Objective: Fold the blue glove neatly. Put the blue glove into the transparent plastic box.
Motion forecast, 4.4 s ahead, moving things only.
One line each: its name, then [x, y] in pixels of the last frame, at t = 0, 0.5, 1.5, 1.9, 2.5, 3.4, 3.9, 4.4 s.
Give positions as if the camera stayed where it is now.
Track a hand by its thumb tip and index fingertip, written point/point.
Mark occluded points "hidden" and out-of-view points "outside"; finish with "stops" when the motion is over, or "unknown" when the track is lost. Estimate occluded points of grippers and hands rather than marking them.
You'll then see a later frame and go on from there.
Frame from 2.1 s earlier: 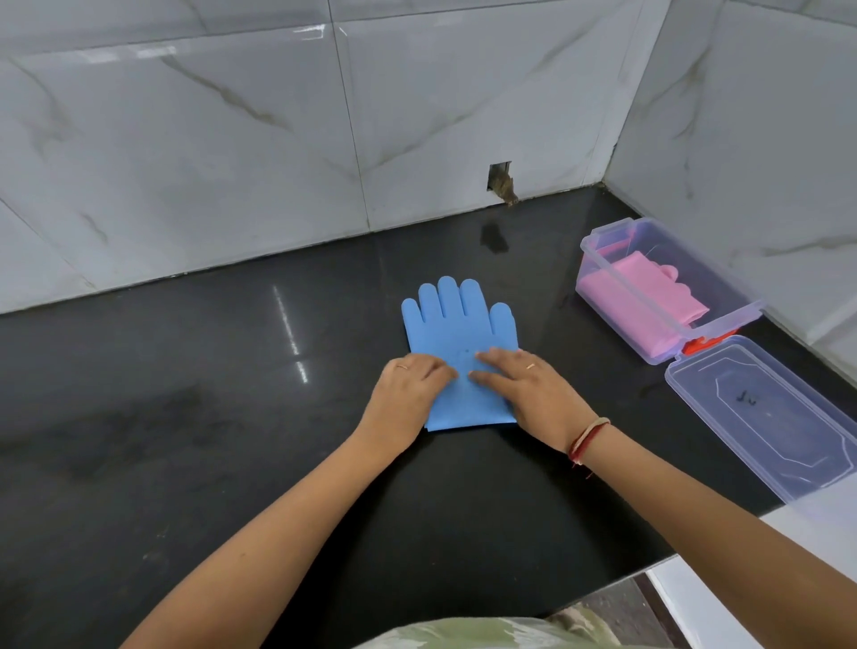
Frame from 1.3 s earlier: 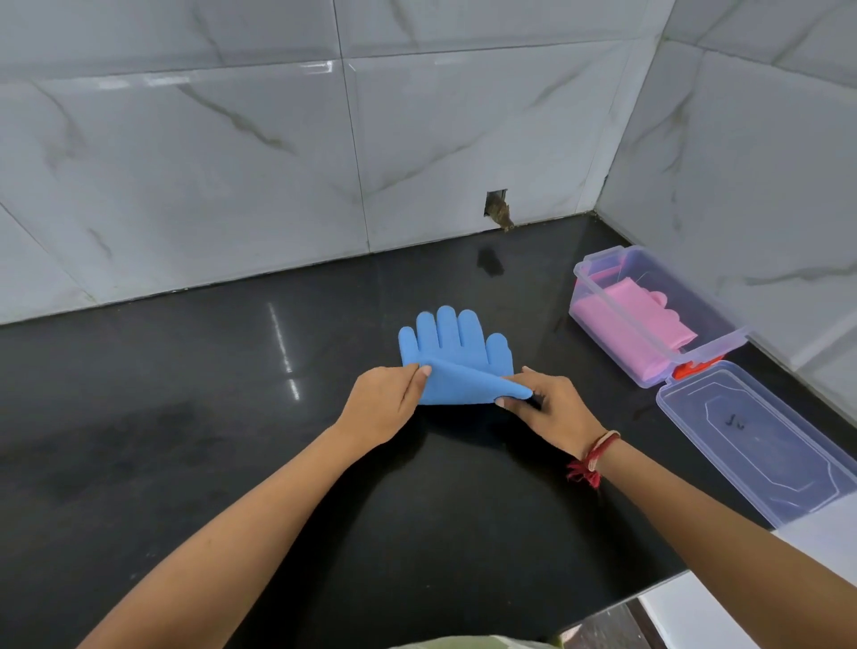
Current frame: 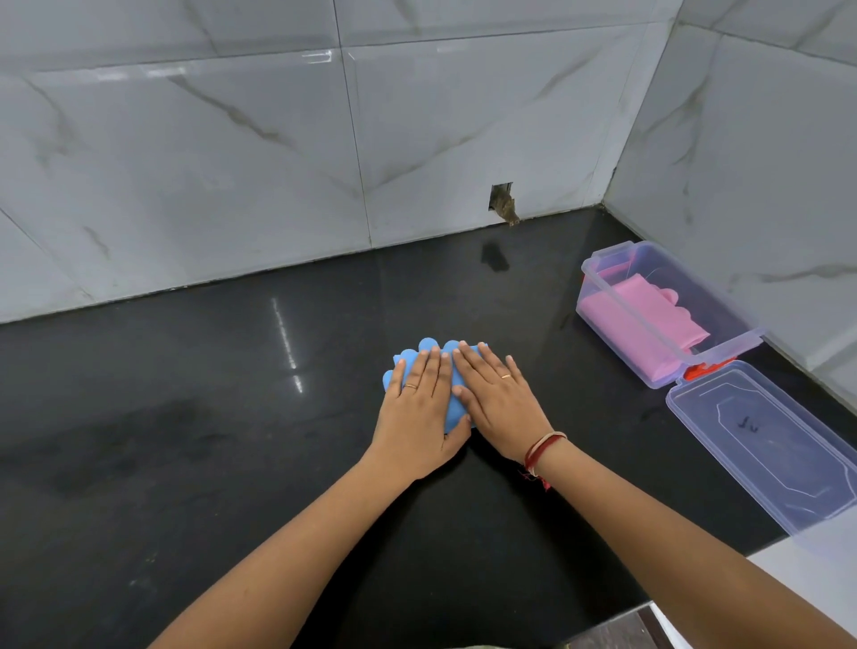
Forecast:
blue rubber glove: [442, 385] [449, 387] [468, 419] [559, 330] [687, 281] [630, 320] [634, 324] [644, 318]
left hand: [465, 415]/[439, 368] [467, 430]/[446, 356] [466, 461]/[451, 411] [516, 340]/[496, 352] [671, 256]/[646, 262] [625, 281]/[598, 273] [638, 296]/[638, 275] [669, 296]/[667, 265]
right hand: [461, 389]/[456, 348] [455, 394]/[465, 349] [468, 421]/[466, 412] [583, 336]/[578, 311] [723, 272]/[716, 254] [649, 318]/[659, 323] [639, 323]/[632, 297] [663, 317]/[658, 293]

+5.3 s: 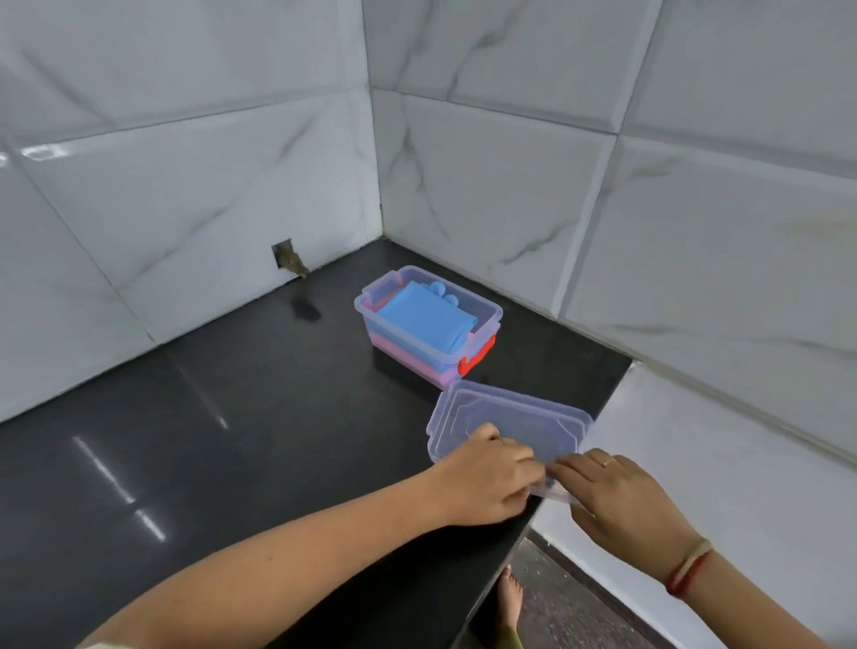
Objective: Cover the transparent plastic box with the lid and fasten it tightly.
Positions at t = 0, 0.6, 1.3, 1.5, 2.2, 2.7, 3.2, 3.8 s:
transparent plastic lid: [509, 435] [408, 333] [432, 315] [434, 317] [430, 318] [430, 317] [431, 316] [431, 306]
left hand: [525, 486]/[527, 480] [362, 285]/[349, 275] [391, 263]/[388, 267] [396, 263]/[393, 271] [405, 268]/[370, 287] [399, 268]/[369, 285] [393, 272]/[388, 283] [479, 382]/[471, 321]
right hand: [576, 502]/[554, 484] [465, 317]/[467, 327] [484, 287]/[481, 288] [487, 294]/[484, 295] [486, 294]/[476, 283] [485, 296]/[479, 290] [487, 294]/[480, 292] [495, 306]/[494, 330]

